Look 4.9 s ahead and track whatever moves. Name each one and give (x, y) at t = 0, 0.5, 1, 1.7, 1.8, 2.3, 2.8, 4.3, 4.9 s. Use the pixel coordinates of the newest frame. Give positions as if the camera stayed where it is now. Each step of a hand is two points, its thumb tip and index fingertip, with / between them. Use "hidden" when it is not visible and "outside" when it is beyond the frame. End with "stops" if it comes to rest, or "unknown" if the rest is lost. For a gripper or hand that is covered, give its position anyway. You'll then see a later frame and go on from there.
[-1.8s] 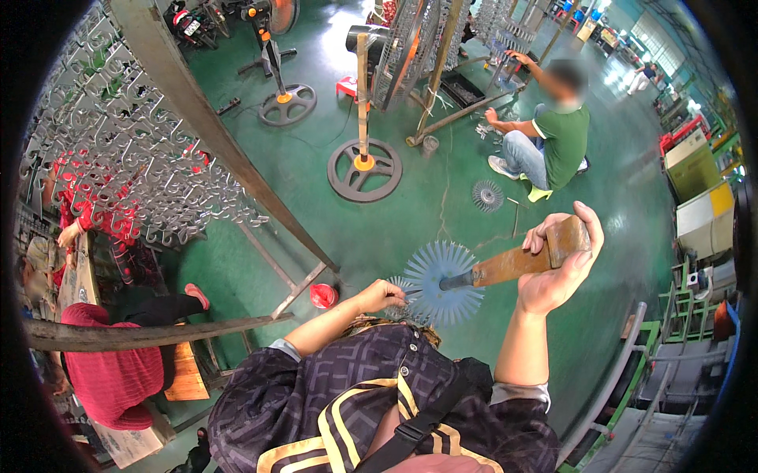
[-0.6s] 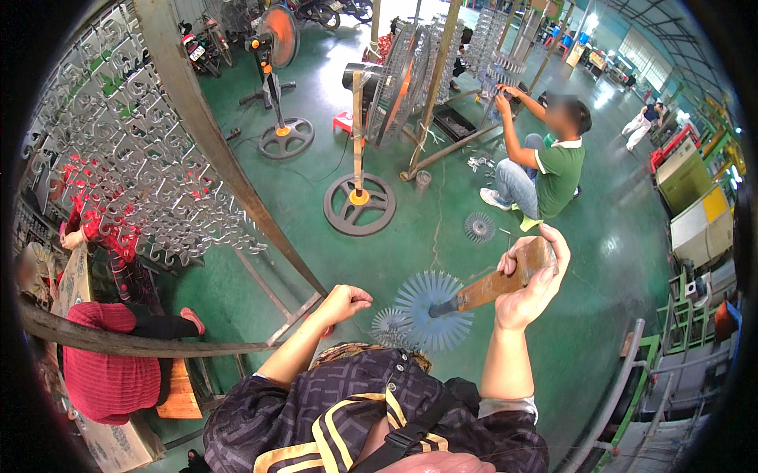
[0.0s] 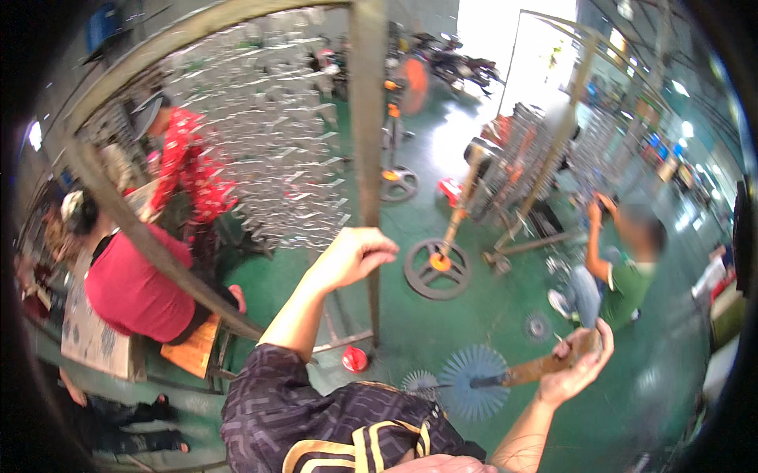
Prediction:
plating jig with blue spoked discs and copper handle: (486, 382) (482, 385) (490, 384) (514, 387) (516, 388) (524, 387) (520, 381) (507, 356) (511, 354)
string of silver metal hooks: hidden hidden hidden (277, 168) (270, 173) (275, 199) (305, 247) (427, 390) (435, 387)
left hand: (390, 260)/(394, 250) (239, 41)/(230, 40) (256, 14)/(229, 22) (234, 22)/(218, 28) (229, 33)/(208, 44) (227, 58)/(224, 55) (245, 135)/(247, 123) (425, 380)/(426, 377) (429, 385)/(430, 381)
right hand: (600, 354)/(601, 321) (598, 344)/(598, 314) (589, 351)/(593, 318) (583, 354)/(590, 322) (583, 354)/(590, 322) (580, 351)/(589, 320) (583, 351)/(587, 319) (596, 342)/(594, 306) (598, 344)/(593, 307)

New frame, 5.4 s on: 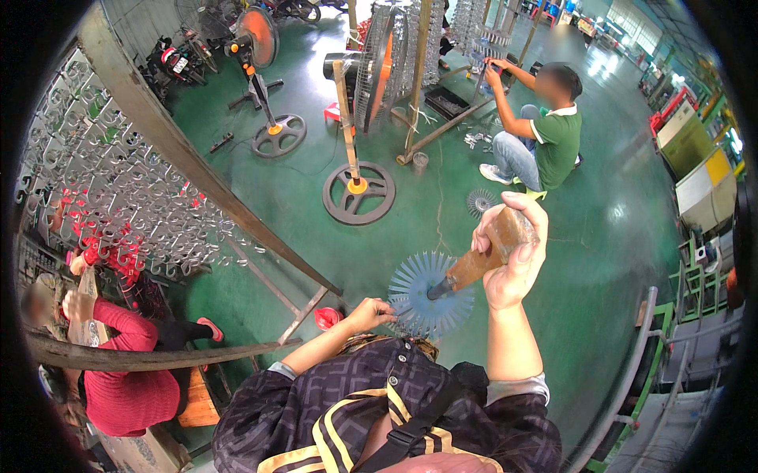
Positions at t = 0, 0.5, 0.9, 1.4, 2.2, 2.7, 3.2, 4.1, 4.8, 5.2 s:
plating jig with blue spoked discs and copper handle: (439, 290) (437, 294) (422, 312) (418, 317) (422, 315) (420, 312) (416, 305) (420, 297) (418, 293) (417, 306)
string of silver metal hooks: hidden hidden hidden (128, 215) (128, 215) (167, 254) (264, 281) (386, 321) (398, 323) (369, 349)
left hand: (392, 321)/(392, 316) (370, 305)/(372, 299) (261, 224)/(261, 216) unknown
right hand: (527, 250)/(504, 197) (529, 247)/(509, 194) (543, 236)/(516, 186) (545, 223)/(518, 179) (546, 231)/(521, 182) stops

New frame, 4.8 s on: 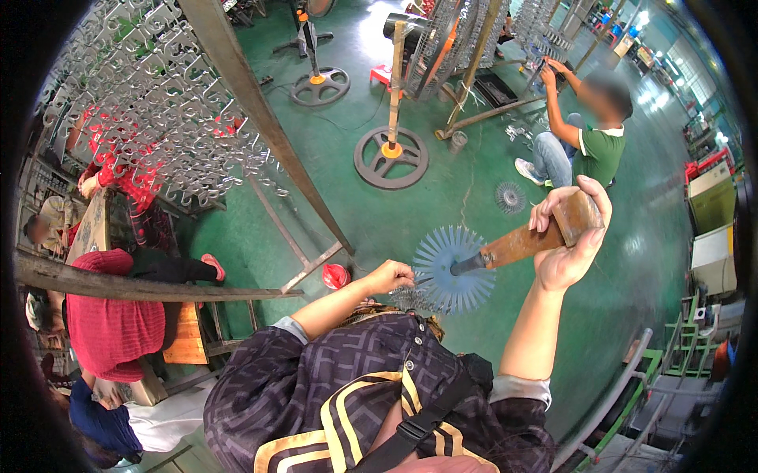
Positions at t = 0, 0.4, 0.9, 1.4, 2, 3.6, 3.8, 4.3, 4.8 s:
plating jig with blue spoked discs and copper handle: (467, 265) (459, 280) (472, 296) (521, 305) (537, 303) (471, 268) (473, 264) (469, 263) (468, 260)
string of silver metal hooks: (412, 296) (398, 315) hidden hidden hidden hidden hidden hidden hidden
string of silver metal hooks: hidden hidden hidden (177, 102) (163, 122) (360, 242) (383, 265) (405, 289) (408, 291)
left hand: (411, 286)/(410, 283) (319, 182)/(319, 176) unknown
right hand: (606, 233)/(582, 176) (608, 235)/(583, 181) (597, 232)/(571, 177) (568, 228)/(557, 183) (578, 228)/(560, 173) (604, 217)/(577, 165) (604, 215)/(575, 163) (604, 227)/(570, 172) (600, 232)/(571, 173)

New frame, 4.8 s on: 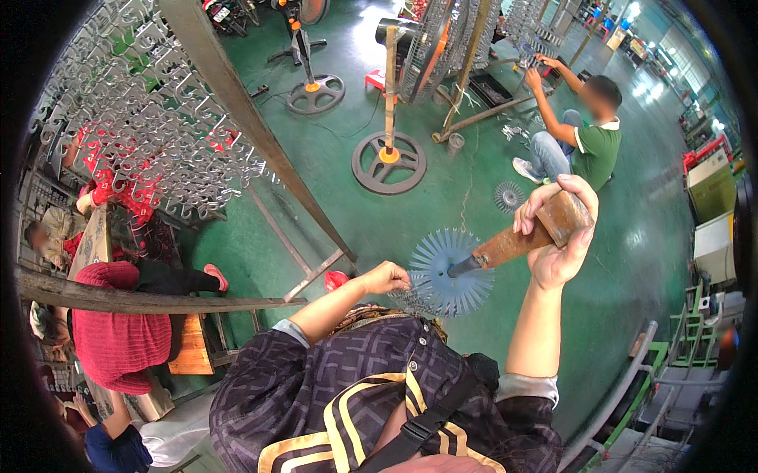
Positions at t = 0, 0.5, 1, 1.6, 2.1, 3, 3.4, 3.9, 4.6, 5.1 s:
plating jig with blue spoked discs and copper handle: (462, 267) (455, 286) (477, 293) (515, 297) (521, 293) (504, 280) (490, 276) (484, 273) (473, 266) (468, 265)
string of silver metal hooks: (409, 296) (398, 325) hidden hidden hidden hidden hidden hidden hidden hidden
string of silver metal hooks: hidden hidden (178, 108) (184, 113) (184, 148) (210, 221) (287, 230) (351, 250) (393, 280) (411, 293)
left hand: (407, 289)/(407, 286) (151, 101)/(154, 90) unknown
right hand: (594, 234)/(563, 174) (594, 234)/(562, 179) (580, 239)/(546, 181) (583, 240)/(551, 182) (585, 237)/(551, 178) (613, 250)/(549, 181) (617, 250)/(558, 183) (612, 242)/(563, 181) (615, 234)/(571, 176) (618, 234)/(569, 177)

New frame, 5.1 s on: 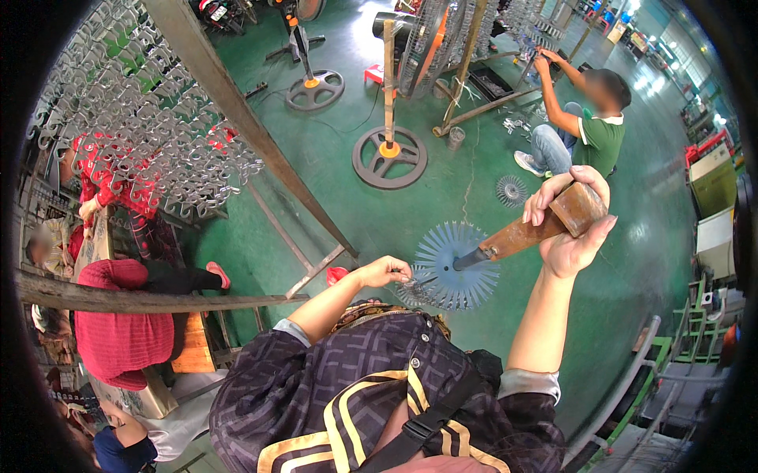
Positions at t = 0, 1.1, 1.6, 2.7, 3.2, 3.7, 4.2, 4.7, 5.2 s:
plating jig with blue spoked discs and copper handle: (468, 259) (459, 259) (460, 258) (405, 141) (343, 71) (293, 42) (253, 47) (239, 55) (237, 57)
left hand: (407, 281)/(408, 280) (416, 281)/(415, 278) (360, 281)/(358, 280) (327, 311)/(327, 315) (324, 305)/(324, 307) (360, 307)/(358, 308) (349, 295)/(351, 298) (367, 341)/(371, 344) (184, 28)/(180, 21)
right hand: (624, 225)/(572, 166) (622, 219)/(574, 153) (624, 207)/(558, 165) (486, 1)/(429, 16) outside outside outside/(228, 4) (223, 3)/(209, 22) (211, 12)/(200, 30)

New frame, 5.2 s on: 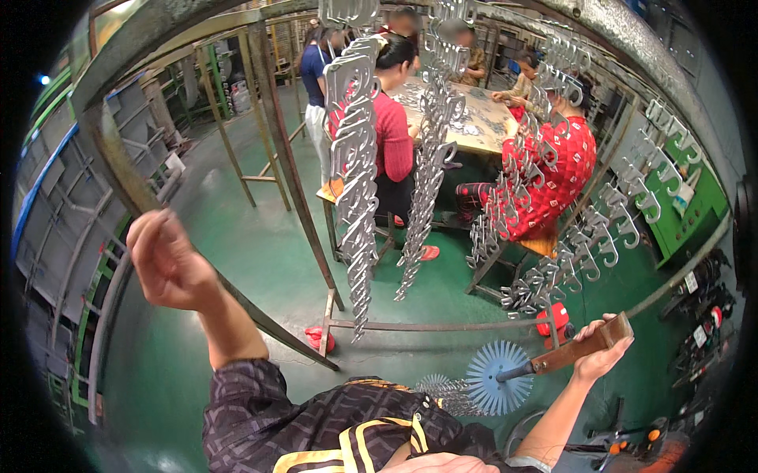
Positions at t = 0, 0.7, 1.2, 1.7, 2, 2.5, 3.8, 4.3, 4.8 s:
plating jig with blue spoked discs and copper handle: (513, 372) (522, 375) (523, 372) (524, 373) (525, 375) (526, 374) (534, 360) (540, 364) (541, 366)
string of silver metal hooks: (353, 177) (348, 200) (330, 205) (328, 202) (331, 216) (360, 270) (450, 390) stops
left hand: (169, 223)/(162, 214) outside (234, 15)/(239, 9) (239, 1)/outside (250, 0)/(260, 0) (324, 164)/(333, 152) (453, 379)/(454, 374) (453, 383)/(454, 378) (455, 384)/(458, 380)
right hand: (633, 340)/(610, 317) (639, 338)/(614, 317) (640, 337)/(615, 314) (640, 338)/(615, 314) (640, 338)/(618, 316) (641, 342)/(615, 316) (642, 350)/(608, 322) (639, 356)/(604, 329) (640, 357)/(603, 330)

